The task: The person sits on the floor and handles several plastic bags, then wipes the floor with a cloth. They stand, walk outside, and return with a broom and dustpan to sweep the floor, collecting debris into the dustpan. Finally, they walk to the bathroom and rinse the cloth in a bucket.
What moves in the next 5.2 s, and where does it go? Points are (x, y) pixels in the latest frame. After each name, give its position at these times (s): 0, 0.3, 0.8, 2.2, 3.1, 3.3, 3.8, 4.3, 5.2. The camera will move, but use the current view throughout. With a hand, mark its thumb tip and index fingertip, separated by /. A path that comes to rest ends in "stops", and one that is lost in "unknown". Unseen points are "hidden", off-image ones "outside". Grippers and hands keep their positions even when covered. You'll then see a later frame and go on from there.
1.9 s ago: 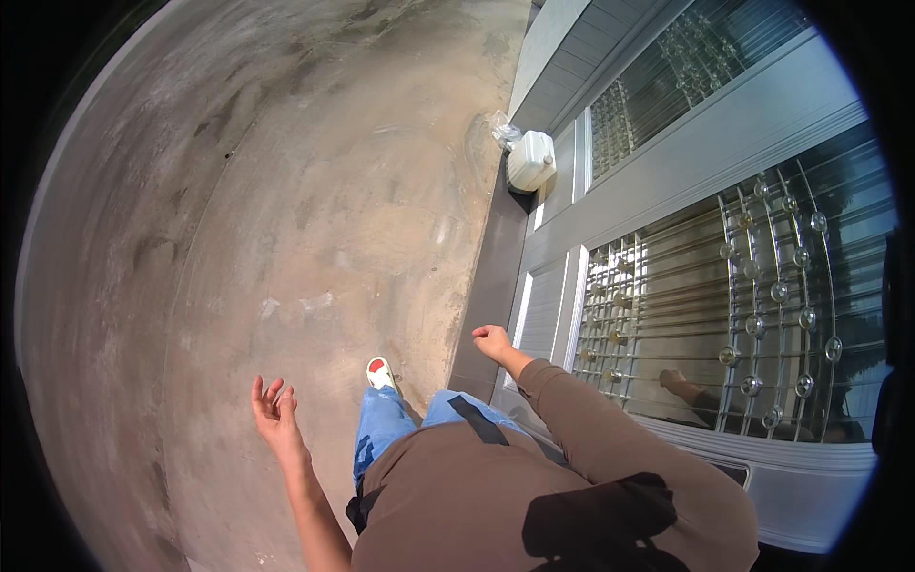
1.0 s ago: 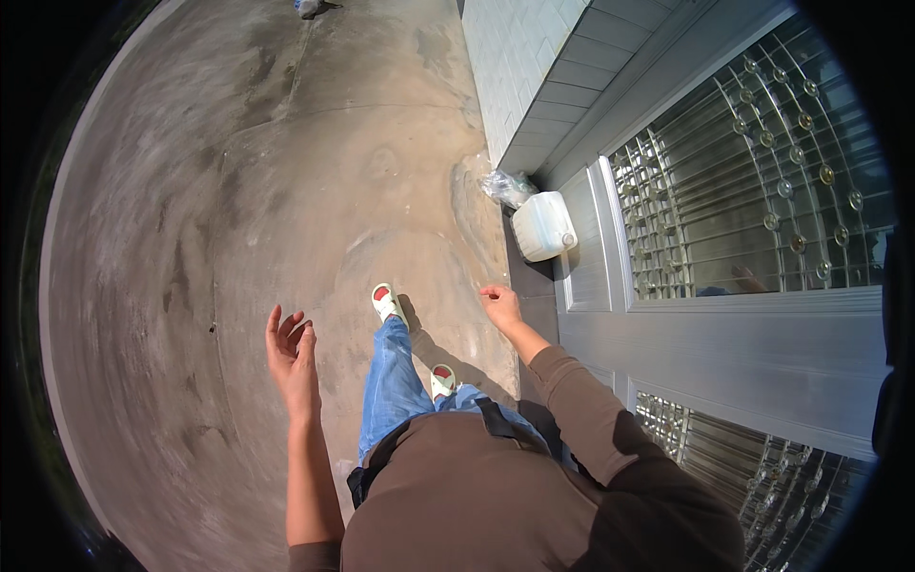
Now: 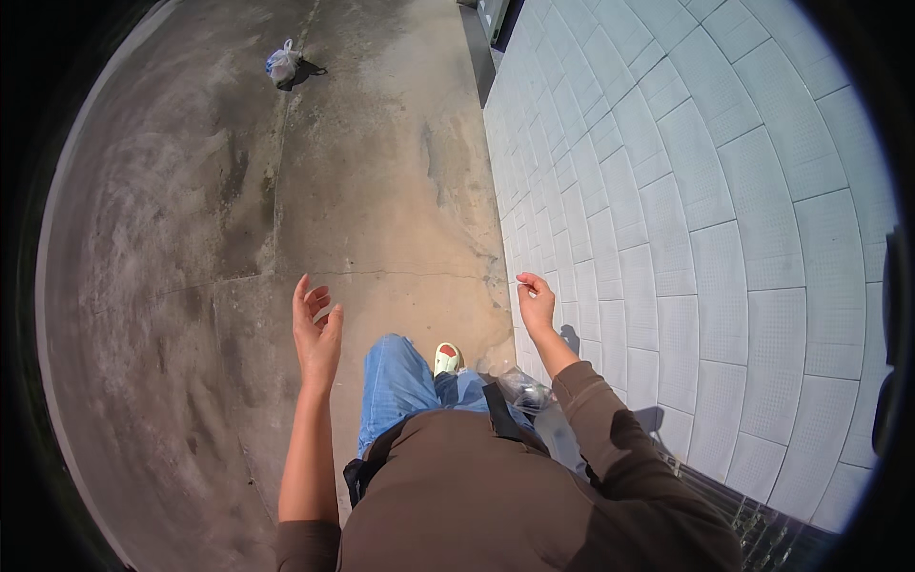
left hand: (337, 309)/(308, 277) (302, 157)/(283, 137) outside outside outside outside outside outside outside
right hand: (523, 287)/(520, 280) (499, 151)/(497, 146) (493, 57)/(493, 55) (583, 5)/(585, 7) (659, 21)/(658, 23) (658, 2)/(655, 4) outside outside outside

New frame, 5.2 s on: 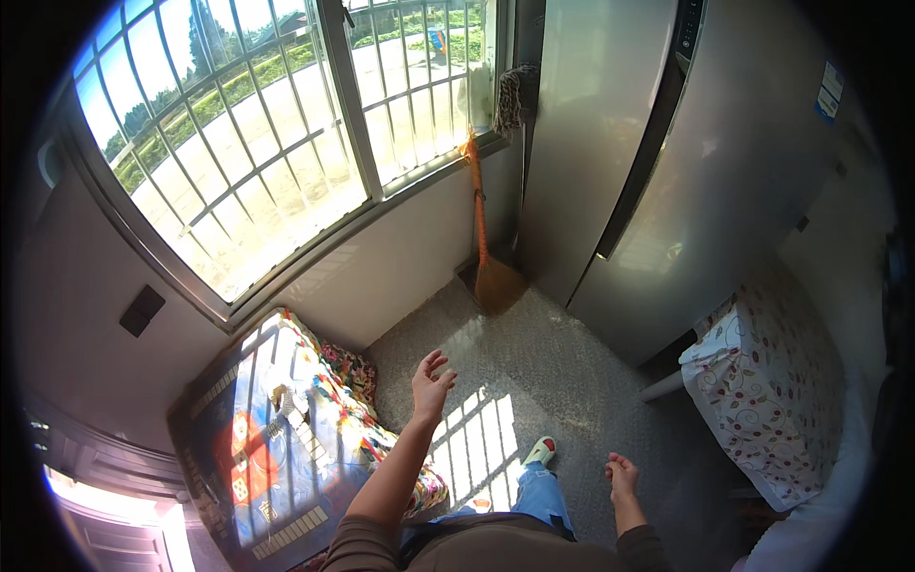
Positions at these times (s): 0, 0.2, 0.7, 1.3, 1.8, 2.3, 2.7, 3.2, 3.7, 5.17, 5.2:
straw broom with orange-wrapped handle: (483, 243) (483, 243) (483, 243) (469, 184) (506, 221) (518, 264) (529, 273) (535, 288) (537, 282) outside outside
long-handled metal dustpan: (475, 273) (475, 273) (475, 273) hidden hidden hidden (494, 267) (489, 273) (461, 296) outside outside
left hand: (450, 369)/(441, 351) (475, 321)/(463, 307) (483, 213)/(471, 213) (479, 154)/(461, 160) (503, 172)/(489, 168) (490, 204)/(491, 195) (486, 212)/(487, 209) (473, 232)/(472, 234) (485, 265)/(478, 274) outside outside
right hand: (612, 461)/(609, 456) (619, 389)/(616, 389) (588, 282)/(585, 282) (517, 224)/(513, 224) (512, 188)/(501, 200) (528, 212)/(520, 213) (537, 211)/(520, 222) (550, 228)/(542, 234) (586, 242)/(581, 246) outside outside

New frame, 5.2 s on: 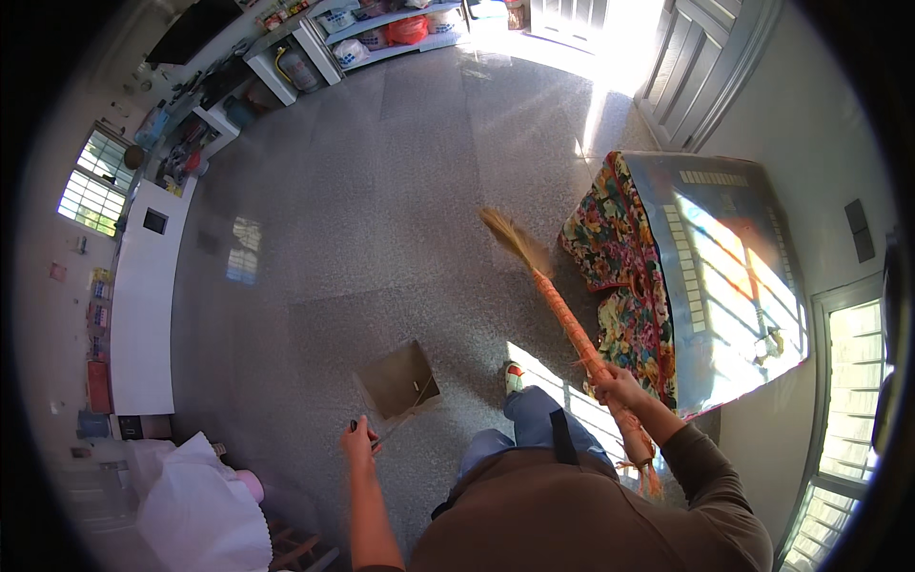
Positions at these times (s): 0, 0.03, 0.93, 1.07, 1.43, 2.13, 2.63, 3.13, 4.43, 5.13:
straw broom with orange-wrapped handle: (559, 306) (557, 293) (548, 80) (557, 63) (579, 34) (620, 19) (646, 20) (642, 24) (695, 19) outside
long-handled metal dustpan: (397, 380) (396, 368) (442, 74) (459, 51) (503, 14) outside outside outside outside outside
left hand: (363, 419)/(370, 433) (357, 405)/(364, 419) (406, 83)/(405, 88) (422, 56)/(421, 59) (480, 15)/(478, 16) outside outside outside outside outside
right hand: (598, 388)/(595, 380) (593, 370)/(589, 363) (565, 98)/(558, 100) (570, 75)/(566, 77) (584, 39)/(583, 41) (619, 21)/(618, 22) (639, 21)/(637, 21) (646, 26)/(644, 26) (695, 20)/(695, 22) (679, 1)/(679, 2)

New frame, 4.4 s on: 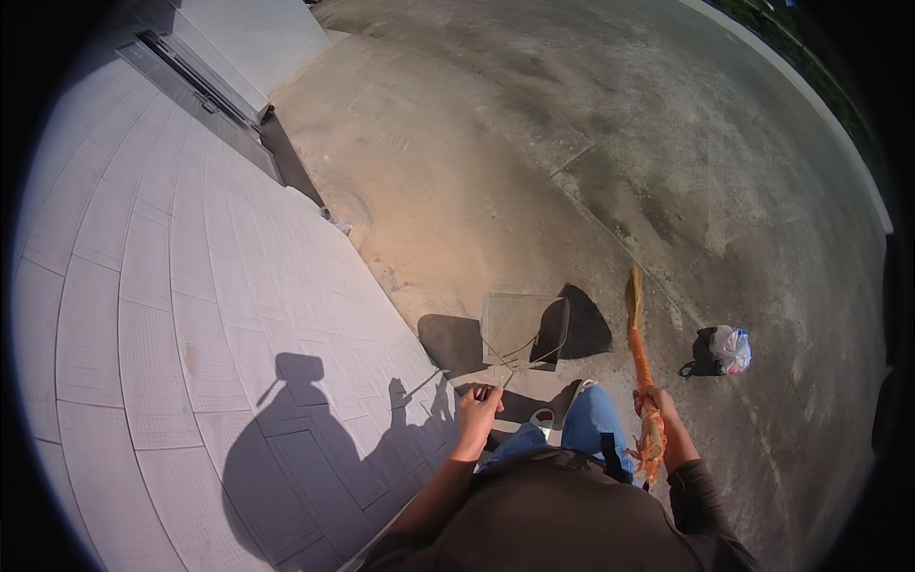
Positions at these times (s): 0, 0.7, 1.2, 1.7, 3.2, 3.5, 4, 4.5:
straw broom with orange-wrapped handle: (640, 360) (537, 134) (445, 70) (372, 56) (254, 72) (240, 89) (216, 114) (202, 135)
long-handled metal dustpan: (523, 330) (411, 159) (360, 106) (313, 87) (236, 90) (219, 106) (200, 134) (191, 155)
left hand: (500, 387)/(498, 399) (395, 187)/(398, 197) (340, 121)/(342, 127) (300, 95)/(301, 100) (228, 98)/(229, 98) (218, 109)/(220, 110) (203, 130)/(205, 129) (193, 149)/(195, 147)
right hand: (643, 393)/(641, 392) (555, 153)/(554, 155) (460, 73)/(460, 76) (383, 52)/(385, 55) (258, 69)/(259, 70) (244, 83)/(246, 85) (220, 106)/(221, 108) (206, 125)/(207, 127)

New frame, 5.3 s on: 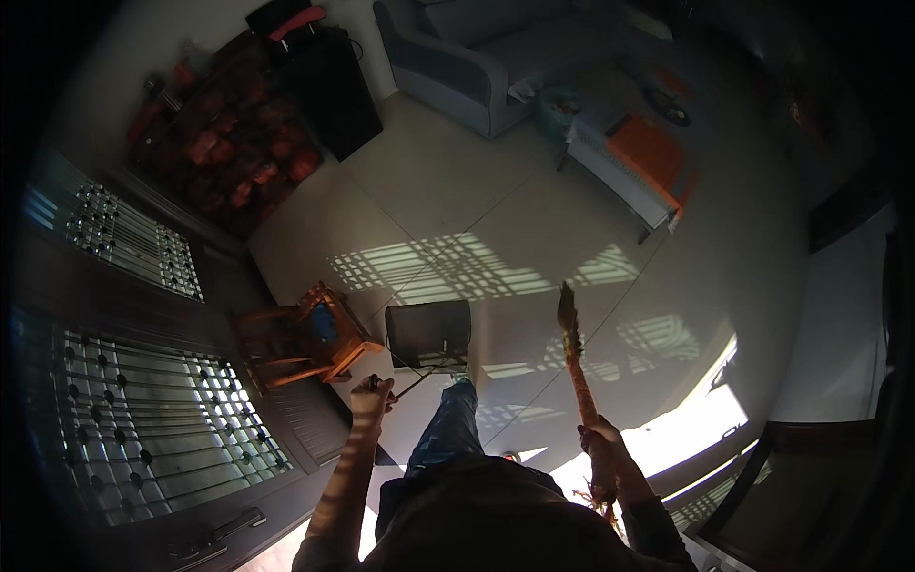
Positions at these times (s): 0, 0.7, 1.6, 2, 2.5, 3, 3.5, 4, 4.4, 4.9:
straw broom with orange-wrapped handle: (580, 386) (507, 154) (498, 148) (528, 162) (456, 115) (448, 162) (512, 198) (527, 166) (484, 128) (547, 194)
long-handled metal dustpan: (427, 335) (407, 227) (475, 220) (512, 210) (526, 234) (520, 226) (554, 227) (604, 244) (603, 237) (605, 228)
left hand: (391, 380)/(387, 388) (402, 281)/(403, 288) (523, 269)/(527, 274) (576, 253)/(584, 256) (598, 252)/(605, 254) (621, 220)/(626, 221) (644, 226)/(650, 223) (662, 238)/(666, 239) (681, 228)/(686, 223) (693, 201)/(695, 196)
right hand: (587, 425)/(586, 420) (529, 180)/(525, 176) (516, 163)/(510, 162) (572, 155)/(555, 159) (490, 117)/(478, 118) (474, 168)/(461, 165) (548, 184)/(530, 195) (550, 132)/(531, 144) (499, 124)/(501, 126) (570, 189)/(570, 188)

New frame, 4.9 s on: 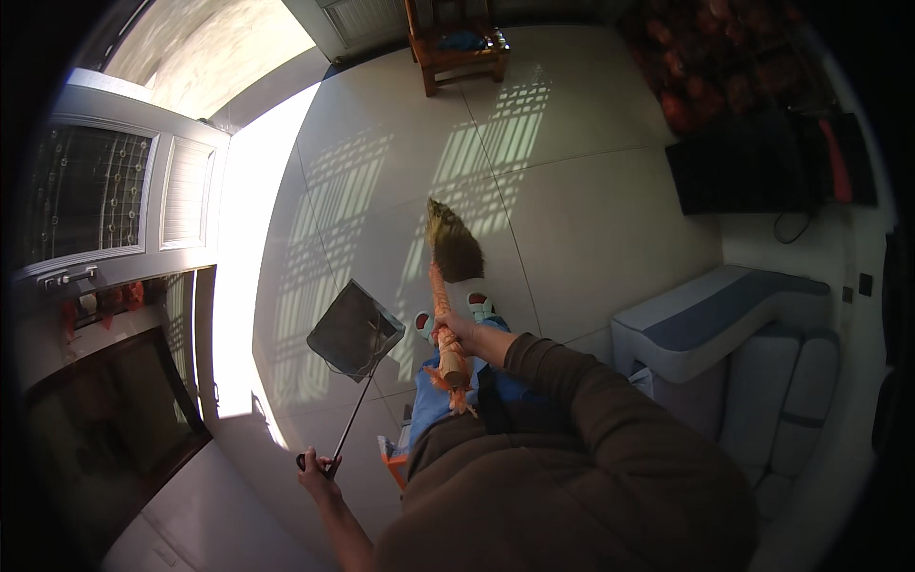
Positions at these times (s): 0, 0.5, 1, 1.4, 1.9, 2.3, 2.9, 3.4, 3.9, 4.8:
straw broom with orange-wrapped handle: (440, 293) (471, 284) (600, 173) (507, 156) (385, 221) (364, 160) (342, 119) (347, 48) (270, 133) (217, 156)
long-handled metal dustpan: (355, 330) (358, 349) (361, 307) (364, 285) (340, 316) (317, 323) (297, 264) (261, 218) (258, 219) (280, 270)
left hand: (309, 450)/(313, 458) (326, 424)/(326, 434) (322, 424)/(325, 434) (337, 439)/(346, 447) (356, 416)/(362, 425) (353, 399)/(358, 408) (304, 362)/(310, 367) (270, 310)/(274, 316) (297, 273)/(300, 275) (334, 277)/(343, 274)
right hand: (431, 326)/(434, 328) (514, 333)/(514, 301) (595, 193)/(593, 192) (502, 188)/(505, 180) (418, 244)/(410, 235) (421, 174)/(415, 151) (376, 102)/(375, 109) (366, 50)/(374, 50) (291, 136)/(289, 135) (237, 142)/(235, 143)

